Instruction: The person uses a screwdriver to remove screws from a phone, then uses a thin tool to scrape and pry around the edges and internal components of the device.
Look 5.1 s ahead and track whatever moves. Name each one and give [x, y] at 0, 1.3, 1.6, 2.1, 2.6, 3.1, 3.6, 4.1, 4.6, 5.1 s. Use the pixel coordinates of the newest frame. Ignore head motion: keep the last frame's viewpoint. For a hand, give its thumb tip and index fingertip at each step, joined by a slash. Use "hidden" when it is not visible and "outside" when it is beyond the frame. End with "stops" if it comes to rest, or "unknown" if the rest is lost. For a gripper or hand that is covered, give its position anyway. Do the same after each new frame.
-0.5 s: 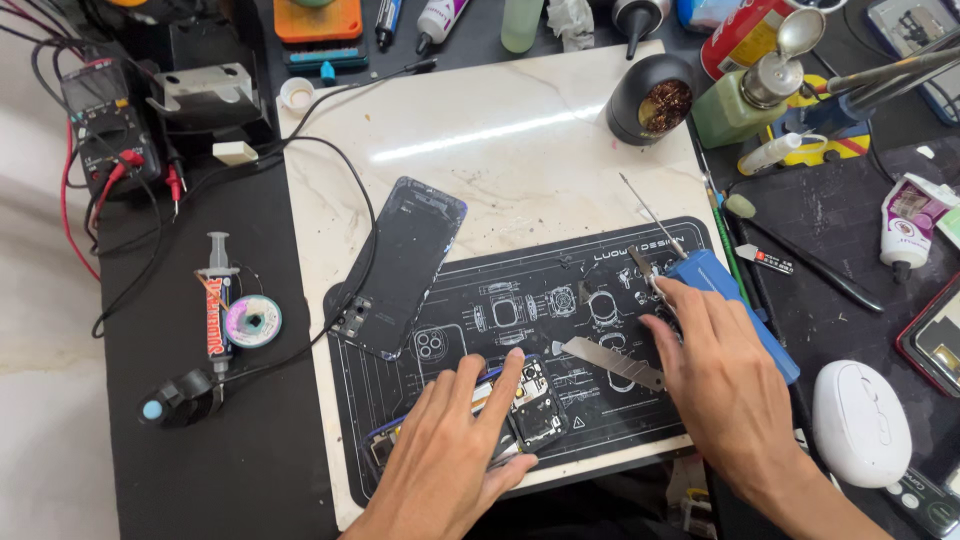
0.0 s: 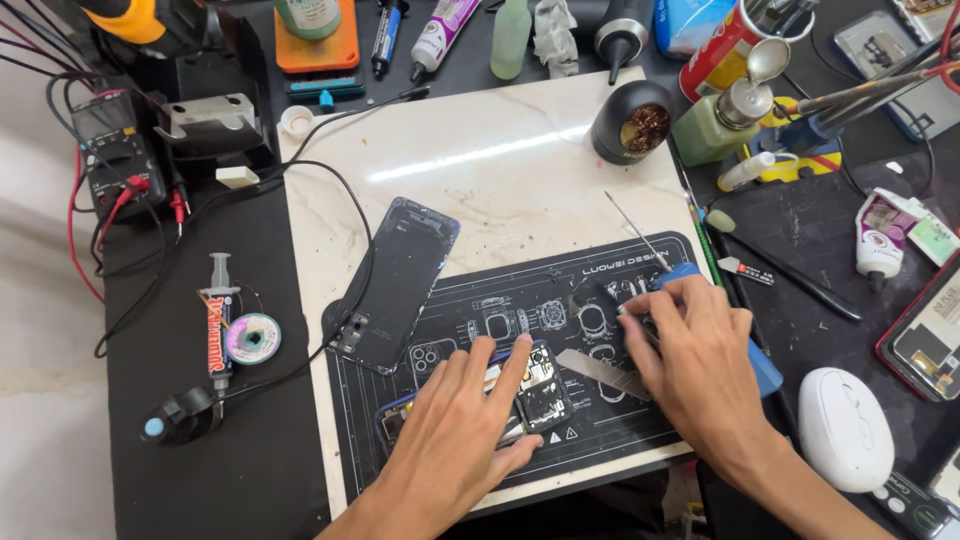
opened blue-framed smartphone: [483, 402] [489, 431] [488, 433] [487, 430] [479, 424] [486, 437] [485, 436] [484, 440] [498, 453] [496, 455]
thin silver scalpel tool: [633, 312] [636, 449] [618, 457] [617, 455] [621, 447] [611, 450] [611, 448] [604, 432] [638, 470] [627, 473]
left hand: [533, 445]/[519, 338] [536, 483]/[516, 368] [534, 483]/[518, 366] [539, 482]/[518, 367] [525, 478]/[517, 362] [549, 484]/[514, 367] [542, 488]/[516, 368] [534, 495]/[518, 374] [549, 506]/[526, 390] [549, 507]/[527, 387]
right hand: [626, 328]/[637, 307] [586, 419]/[596, 405] [572, 423]/[585, 407] [573, 421]/[585, 403] [578, 418]/[586, 396] [569, 422]/[586, 405] [571, 421]/[578, 401] [570, 407]/[575, 388] [593, 437]/[608, 428] [582, 437]/[590, 421]

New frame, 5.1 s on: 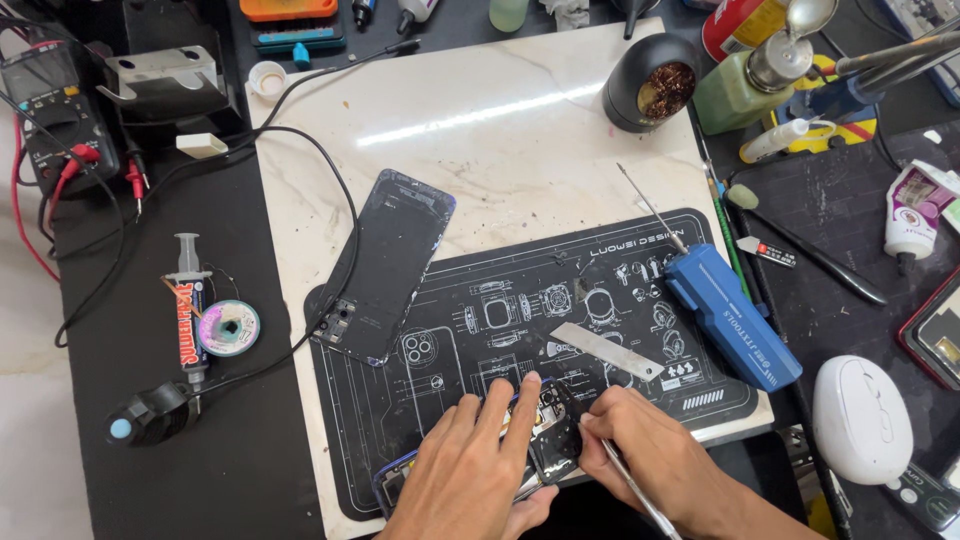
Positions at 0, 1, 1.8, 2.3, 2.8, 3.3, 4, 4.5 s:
opened blue-framed smartphone: [489, 453] [466, 437] [463, 429] [464, 429] [461, 425] [468, 425] [518, 494] [537, 429]
thin silver scalpel tool: [629, 477] [624, 465] [638, 465] [628, 462] [624, 457] [664, 401] [640, 341] [640, 341]
left hand: [544, 506]/[522, 380] [515, 495]/[522, 367] [506, 491]/[533, 362] [504, 490]/[527, 364] [502, 488]/[528, 365] [507, 493]/[527, 367] [565, 504]/[598, 418] [579, 479]/[622, 378]
right hand: [581, 435]/[590, 422] [581, 447]/[593, 433] [587, 433]/[595, 416] [579, 435]/[584, 421] [581, 434]/[587, 418] [622, 388]/[630, 367] [664, 458]/[654, 434] [668, 334]/[651, 357]

